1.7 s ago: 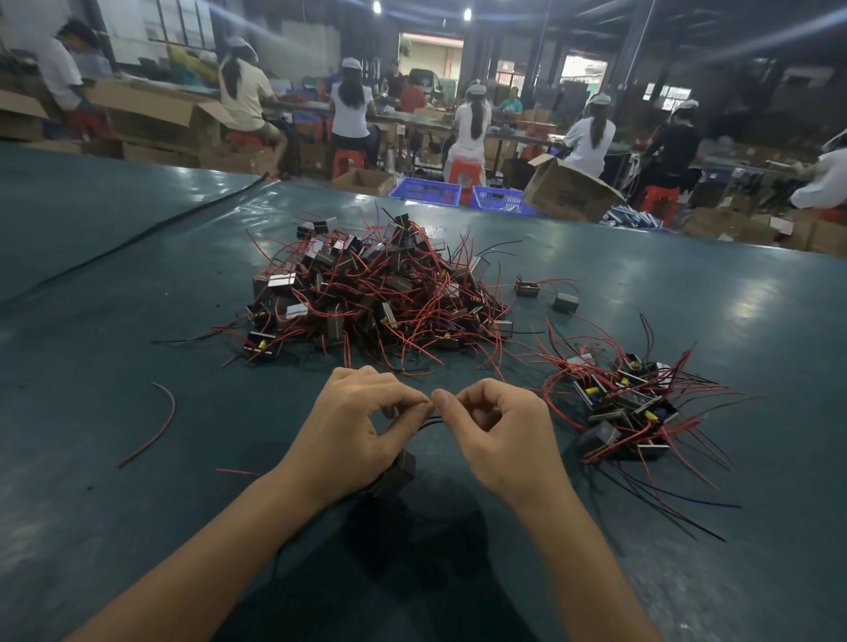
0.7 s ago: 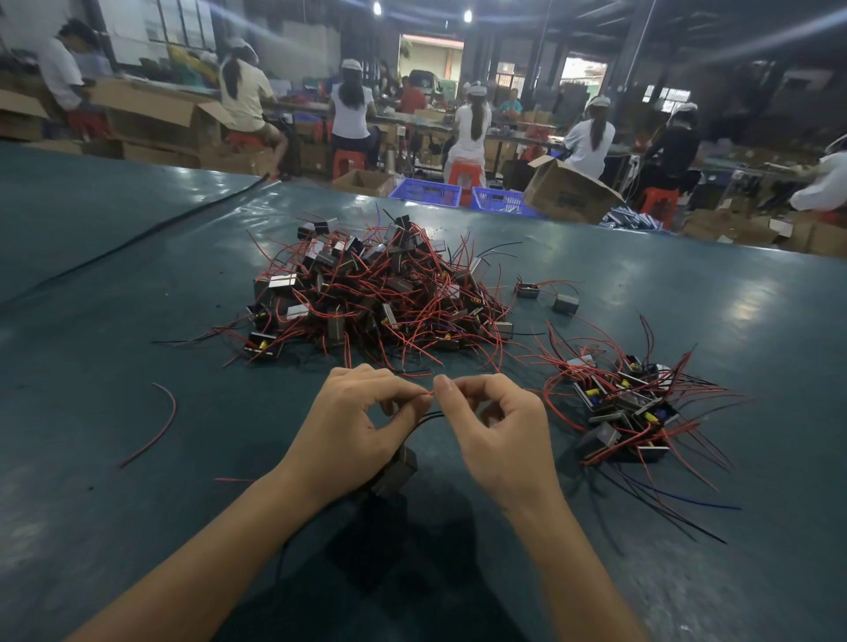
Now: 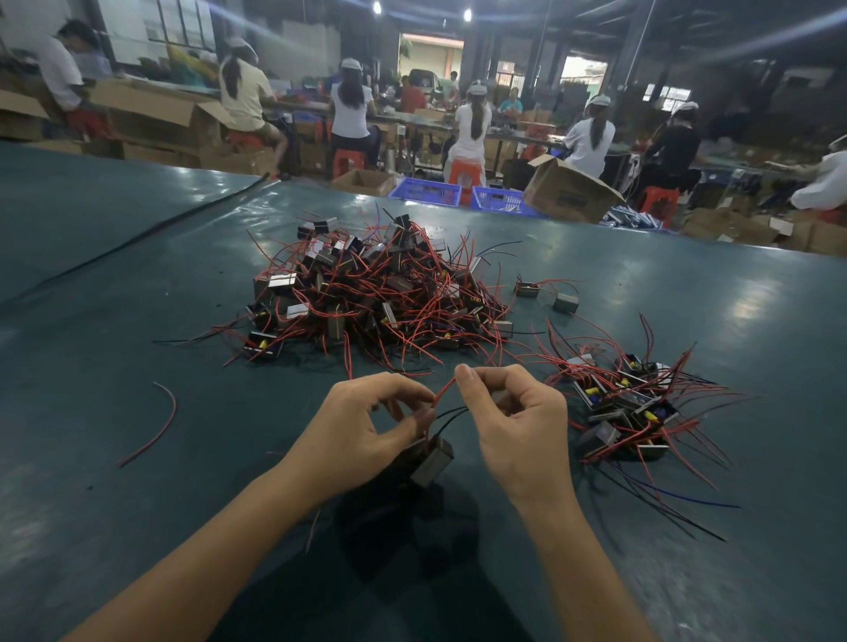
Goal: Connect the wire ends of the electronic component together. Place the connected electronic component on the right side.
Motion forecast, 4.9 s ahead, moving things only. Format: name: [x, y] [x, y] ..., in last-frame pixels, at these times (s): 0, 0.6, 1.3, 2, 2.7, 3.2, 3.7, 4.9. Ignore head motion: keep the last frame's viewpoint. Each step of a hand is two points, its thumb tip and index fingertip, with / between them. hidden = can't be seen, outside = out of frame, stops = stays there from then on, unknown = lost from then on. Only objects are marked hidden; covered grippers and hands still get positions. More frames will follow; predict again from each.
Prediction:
joined black modules with red and black wires: [429, 462] [415, 444] [511, 391] [649, 379] [641, 367] stops
wired module with white label: hidden hidden hidden hidden hidden [399, 352] [385, 363] [402, 408]
black wired module with yellow and blue parts: hidden hidden hidden hidden hidden [441, 347] [417, 391] [442, 407]
left hand: [431, 412]/[438, 394] [410, 384]/[413, 387] [389, 353]/[398, 368] [386, 394]/[387, 408] [383, 390]/[388, 402] [382, 386]/[389, 391] [389, 389]/[390, 381] [409, 391]/[397, 372]
right hand: [459, 366]/[462, 384] [411, 400]/[444, 384] [511, 367]/[510, 365] [627, 341]/[690, 362] [383, 355]/[404, 311] [415, 377]/[412, 387] [371, 437]/[373, 431] [488, 368]/[467, 386]

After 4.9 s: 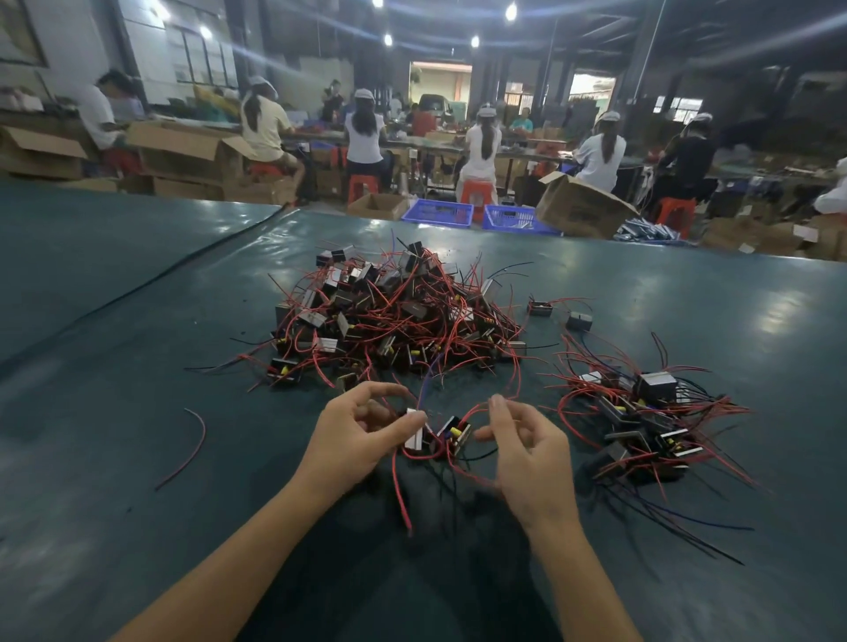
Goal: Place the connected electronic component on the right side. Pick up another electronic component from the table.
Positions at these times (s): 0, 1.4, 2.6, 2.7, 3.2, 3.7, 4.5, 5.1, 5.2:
black and yellow wired module: [376, 417] [355, 410] [408, 485] [408, 481] [408, 492] [402, 507] stops
black and yellow wired module: hidden [441, 524] [454, 472] [457, 464] [447, 505] [450, 505] [459, 508] [472, 535] [469, 536]
black wired module with yellow and blue parts: [455, 432] [484, 420] stops
left hand: [424, 415]/[412, 396] [354, 386]/[355, 391] [413, 411]/[419, 434] [412, 408]/[421, 428] [411, 417]/[420, 414] [405, 430]/[417, 406] [418, 405]/[411, 404] [434, 436]/[403, 418] [430, 428]/[414, 405]
right hand: [499, 392]/[480, 409] [409, 454]/[430, 451] [466, 421]/[460, 420] [470, 413]/[464, 415] [445, 439]/[439, 443] [446, 440]/[444, 433] [450, 435]/[449, 433] [442, 436]/[438, 423] [437, 437]/[433, 426]

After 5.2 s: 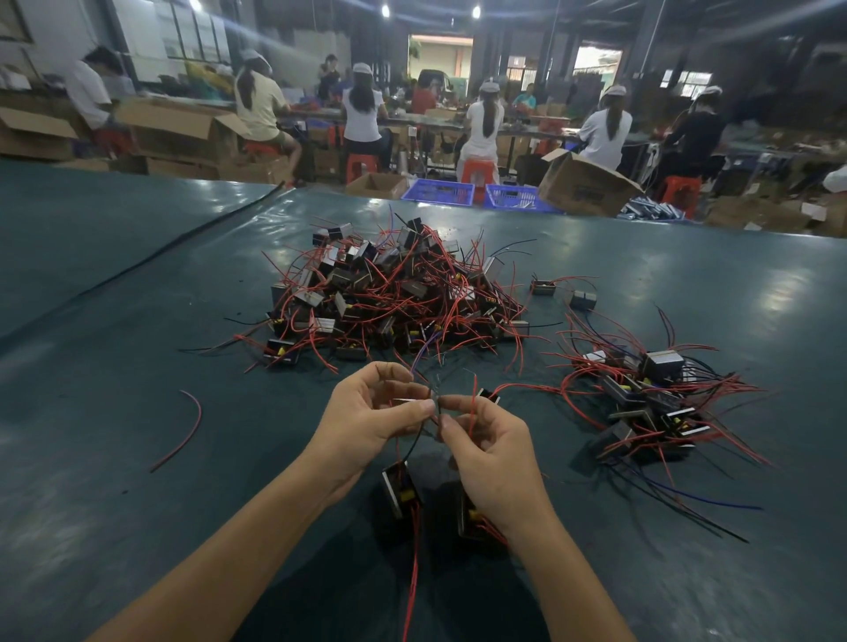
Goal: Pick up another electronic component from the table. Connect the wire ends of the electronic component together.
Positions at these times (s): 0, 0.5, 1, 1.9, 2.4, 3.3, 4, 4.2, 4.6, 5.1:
black and yellow wired module: [400, 490] [413, 495] [412, 496] [410, 484] [394, 498] [377, 502] [379, 489] [379, 483] [380, 481] [372, 477]
black and yellow wired module: [471, 515] [464, 513] [464, 518] [454, 501] [438, 518] [411, 534] [403, 521] [402, 514] [404, 508] [402, 501]
left hand: [430, 407]/[414, 384] [431, 400]/[435, 387] [430, 395]/[438, 392] [431, 393]/[440, 394] [441, 408]/[444, 418] [439, 432]/[438, 438] [439, 424]/[442, 428] [437, 416]/[439, 422] [436, 414]/[437, 419] [430, 407]/[432, 413]
right hand: [438, 417]/[434, 405] [432, 416]/[423, 406] [432, 416]/[418, 421] [456, 402]/[467, 377] [455, 401]/[452, 384] [440, 420]/[437, 422] [448, 411]/[453, 416] [444, 403]/[444, 408] [445, 409]/[439, 427] [442, 404]/[443, 410]

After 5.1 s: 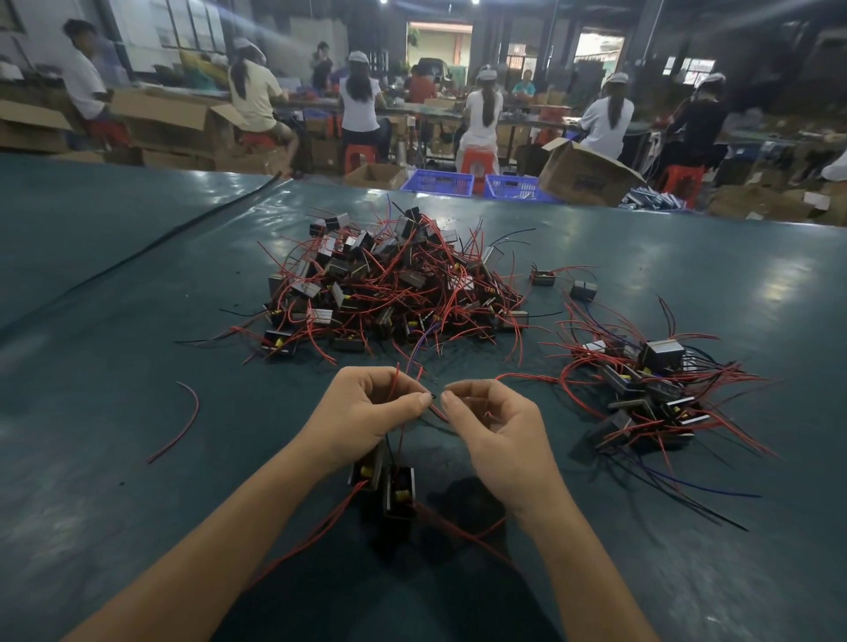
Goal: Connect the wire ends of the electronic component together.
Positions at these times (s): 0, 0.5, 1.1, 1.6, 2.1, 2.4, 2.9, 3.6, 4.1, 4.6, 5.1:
black and yellow wired module: [369, 467] [365, 464] [366, 469] [370, 456] [372, 461] [365, 452] [368, 459] [369, 452] [372, 457] [363, 449] [373, 456]
black and yellow wired module: [400, 491] [396, 486] [396, 493] [395, 490] [392, 491] [386, 486] stops
right hand: [439, 393]/[440, 400] [435, 404]/[430, 410] [438, 392]/[445, 417] [444, 381]/[446, 402] [443, 390]/[450, 425] [443, 401]/[448, 382] [450, 392]/[448, 416] [437, 395]/[436, 410] [441, 403]/[443, 422] [432, 399]/[436, 390] [446, 396]/[444, 411]

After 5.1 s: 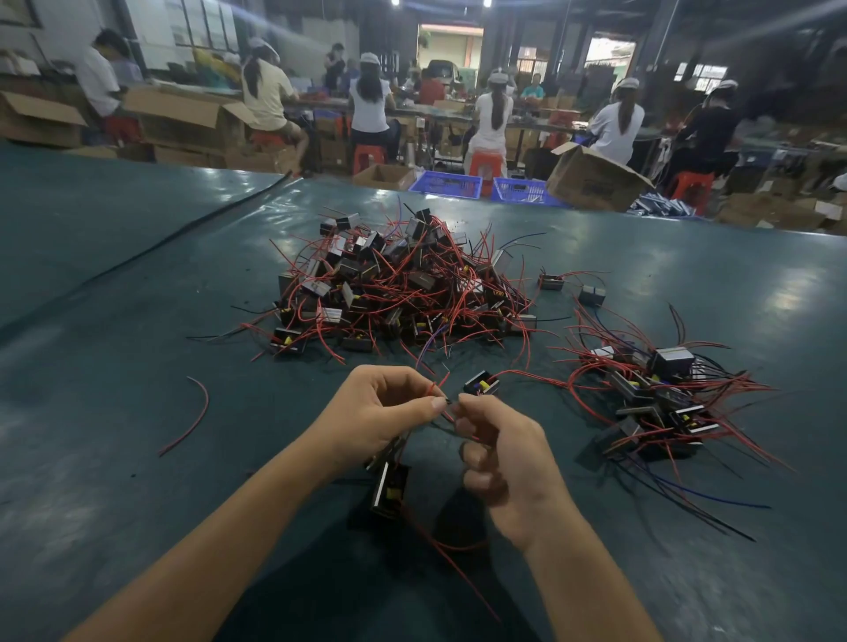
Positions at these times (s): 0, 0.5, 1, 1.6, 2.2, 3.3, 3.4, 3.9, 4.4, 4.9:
black and yellow wired module: [381, 455] [372, 449] [378, 445] [379, 458] [379, 461] [383, 457] [384, 459] [381, 460] [367, 465] [368, 463]
black and yellow wired module: [389, 488] [386, 483] [382, 481] [384, 491] [384, 503] [387, 503] [386, 503] [376, 501] stops
left hand: [441, 403]/[443, 409] [438, 393]/[438, 404] [428, 391]/[432, 398] [447, 392]/[434, 423] [443, 404]/[452, 426] [443, 397]/[453, 390] [443, 397]/[457, 395] [440, 394]/[450, 408] [440, 398]/[448, 417] [442, 399]/[450, 418]
right hand: [455, 398]/[453, 413] [446, 398]/[452, 405] [439, 395]/[440, 405] [456, 383]/[439, 393] [451, 400]/[451, 394] [448, 395]/[454, 387] [447, 396]/[455, 384] [451, 399]/[450, 365] [449, 409]/[447, 348] [448, 407]/[443, 410]

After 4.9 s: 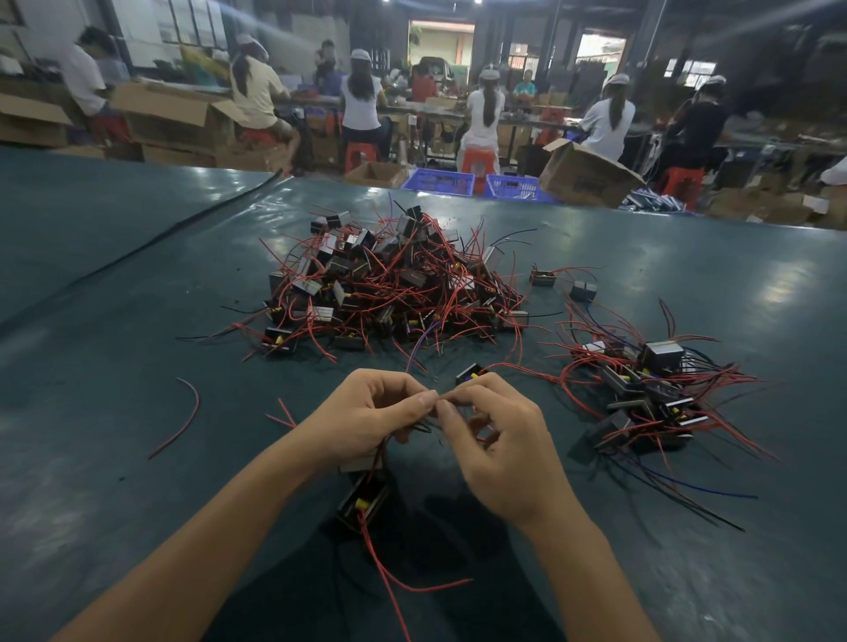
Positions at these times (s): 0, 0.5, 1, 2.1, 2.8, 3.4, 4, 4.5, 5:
black and yellow wired module: [360, 461] [359, 459] [367, 466] hidden [379, 443] [376, 444] [382, 454] [376, 446] [373, 446]
black and yellow wired module: [363, 502] [360, 500] [356, 502] [339, 483] [347, 478] [343, 478] [345, 486] [344, 479] [339, 479]
left hand: [434, 395]/[441, 414] [431, 395]/[437, 410] [444, 414]/[443, 415] [430, 412]/[433, 418] [431, 397]/[431, 406] [429, 404]/[429, 409] [438, 423]/[434, 430] [431, 406]/[428, 412] [426, 409]/[432, 411]
right hand: [440, 403]/[435, 407] [440, 400]/[443, 413] [450, 386]/[456, 442] [438, 396]/[445, 399] [440, 381]/[429, 409] [431, 397]/[424, 390] [434, 415]/[442, 433] [431, 391]/[431, 420] [429, 392]/[427, 421]

